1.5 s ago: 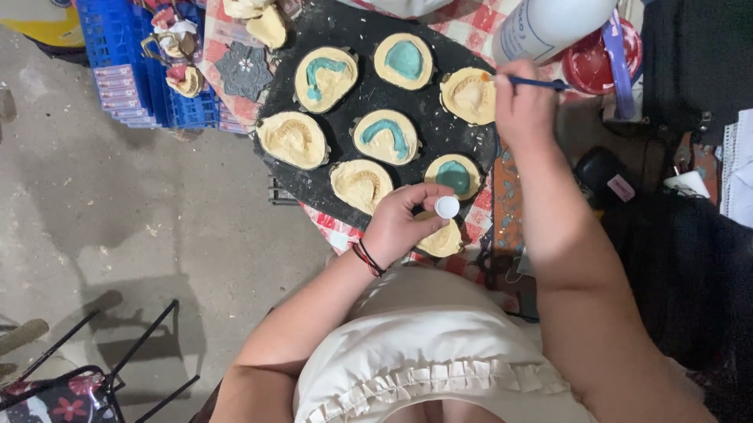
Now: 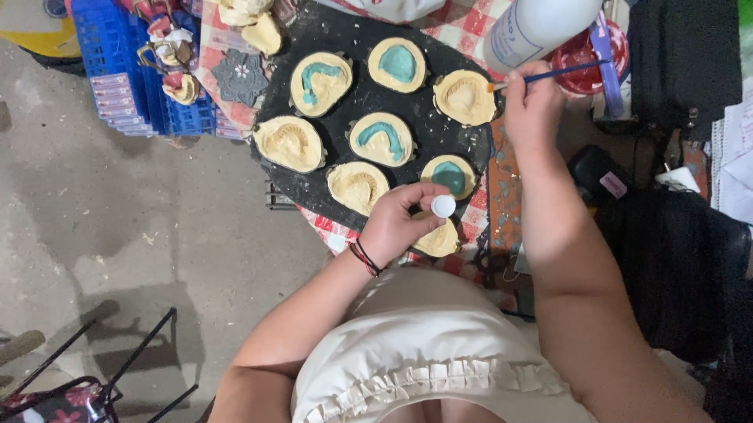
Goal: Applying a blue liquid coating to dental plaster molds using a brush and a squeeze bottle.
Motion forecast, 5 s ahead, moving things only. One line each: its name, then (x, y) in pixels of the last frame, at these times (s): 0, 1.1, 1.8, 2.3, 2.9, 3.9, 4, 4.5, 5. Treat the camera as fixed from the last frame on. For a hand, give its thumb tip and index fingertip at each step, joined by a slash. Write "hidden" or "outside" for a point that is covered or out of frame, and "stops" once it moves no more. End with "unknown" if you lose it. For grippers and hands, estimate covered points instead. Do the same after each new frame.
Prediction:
blue-handled paintbrush: (549, 74) (513, 136) (504, 145) (506, 86) (514, 92) (527, 69) (522, 64) (498, 63) (522, 67)
small white bottle cap: (444, 206) (433, 174) (433, 172) (433, 187) (437, 192) (439, 196) (440, 197) (438, 198) (434, 195)
left hand: (443, 219)/(447, 195) (436, 191)/(436, 161) (435, 190)/(437, 162) (433, 202)/(435, 175) (436, 208)/(441, 182) (440, 213)/(444, 186) (440, 213)/(444, 186) (439, 214)/(442, 187) (434, 211)/(438, 185)
right hand: (515, 73)/(512, 75) (496, 130)/(489, 131) (491, 139)/(481, 143) (480, 93)/(473, 97) (499, 105)/(490, 107) (506, 63)/(504, 64) (499, 67)/(498, 68) (463, 73)/(458, 78) (501, 63)/(499, 68)

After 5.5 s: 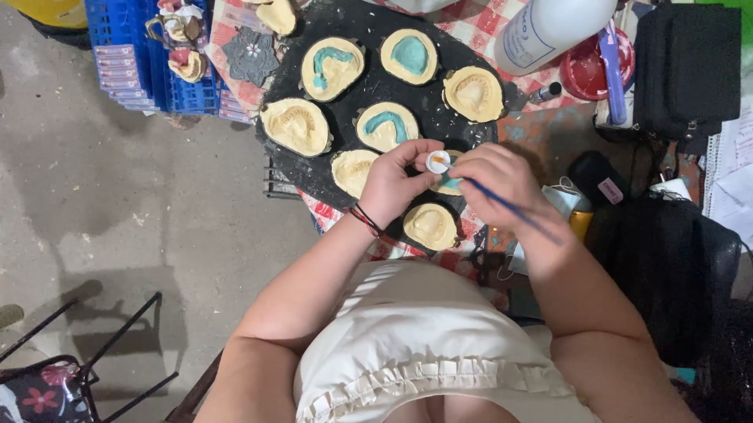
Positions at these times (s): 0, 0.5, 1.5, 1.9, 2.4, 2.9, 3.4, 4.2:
blue-handled paintbrush: (498, 200) (497, 177) (515, 85) (523, 89) (527, 86) (519, 90) (521, 82) (510, 68)
small white bottle cap: (438, 161) (437, 163) (440, 178) (441, 181) stops
left hand: (442, 178)/(439, 147) (440, 181)/(439, 152) (440, 193)/(443, 167) (440, 197)/(445, 169) (442, 199)/(446, 173) stops
right hand: (459, 179)/(448, 174) (460, 167)/(455, 167) (485, 73)/(481, 78) (493, 72)/(488, 70) (501, 70)/(494, 75) (494, 72)/(494, 73) (495, 66)/(492, 73) (479, 64)/(473, 70)

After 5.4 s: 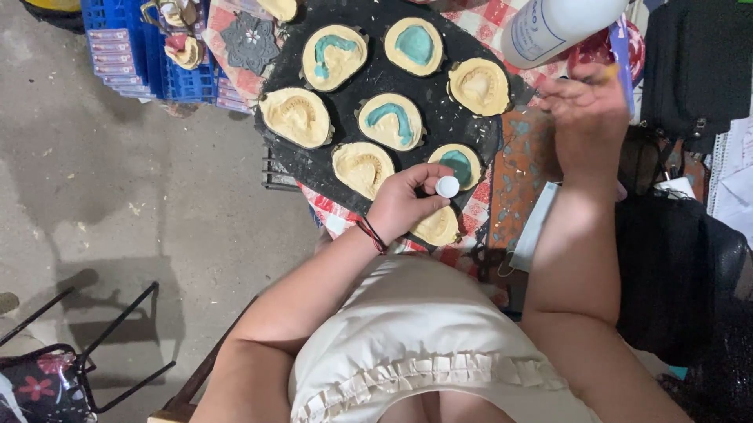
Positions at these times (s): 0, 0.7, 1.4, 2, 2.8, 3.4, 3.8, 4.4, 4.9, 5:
blue-handled paintbrush: (576, 83) (525, 91) (553, 93) (554, 183) (506, 193) (526, 71) (510, 59) (530, 54) (534, 77) (527, 92)
small white bottle cap: (447, 186) (446, 189) (444, 183) (435, 168) (438, 169) (435, 174) stops
left hand: (447, 202)/(451, 176) (446, 204)/(451, 179) (444, 200)/(447, 172) (439, 185)/(437, 155) (442, 184)/(440, 157) (435, 189)/(438, 163) (437, 191)/(441, 164) stops
right hand: (553, 87)/(573, 74) (512, 84)/(504, 81) (533, 88)/(525, 86) (502, 167)/(502, 158) (473, 182)/(466, 178) (505, 69)/(497, 73) (495, 68)/(485, 73) (511, 54)/(506, 63) (515, 73)/(507, 80) (509, 85)/(500, 93)

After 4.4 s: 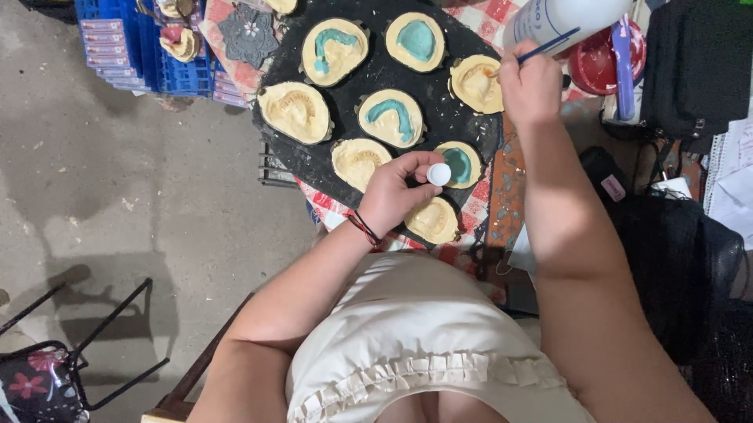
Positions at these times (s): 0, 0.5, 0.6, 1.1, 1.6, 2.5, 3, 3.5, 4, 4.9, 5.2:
blue-handled paintbrush: (532, 53) (536, 77) (528, 91) (533, 100) (530, 163) (514, 56) (503, 39) (498, 41) (501, 49) (558, 55) (558, 62)
right hand: (513, 53)/(507, 62) (516, 72)/(509, 79) (510, 84)/(501, 92) (512, 93)/(506, 95) (497, 152)/(484, 156) (498, 71)/(499, 81) (498, 60)/(502, 69) (492, 56)/(509, 54) (492, 52)/(509, 56) (529, 60)/(521, 69) (535, 63)/(527, 70)

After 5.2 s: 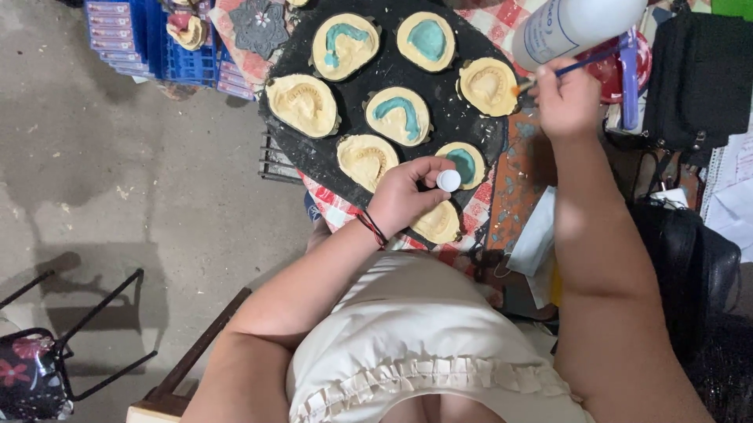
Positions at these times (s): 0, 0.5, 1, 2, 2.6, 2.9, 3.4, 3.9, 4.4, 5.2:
blue-handled paintbrush: (567, 68) (519, 205) (559, 120) (527, 62) (536, 74) (556, 75) (534, 58) (560, 83) (536, 90) (534, 48)
right hand: (544, 67)/(535, 75) (482, 190)/(471, 179) (549, 105)/(531, 116) (506, 65)/(507, 64) (514, 71)/(511, 74) (523, 74)/(511, 85) (512, 59)/(510, 62) (528, 74)/(517, 77) (515, 92)/(514, 102) (509, 49)/(498, 58)

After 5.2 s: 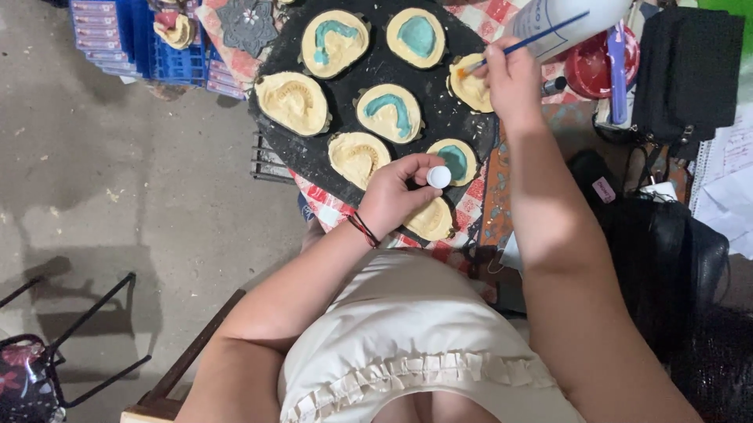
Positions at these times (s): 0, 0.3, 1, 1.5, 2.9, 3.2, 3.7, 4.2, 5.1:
blue-handled paintbrush: (521, 43) (539, 48) (577, 84) (512, 202) (545, 66) (539, 68) (522, 70) (515, 67) (528, 75)
right hand: (497, 45)/(486, 54) (510, 45)/(499, 47) (552, 74)/(542, 75) (472, 185)/(461, 178) (519, 62)/(517, 69) (511, 67)/(506, 68) (500, 67)/(496, 66) (491, 68)/(484, 70) (499, 67)/(490, 68)

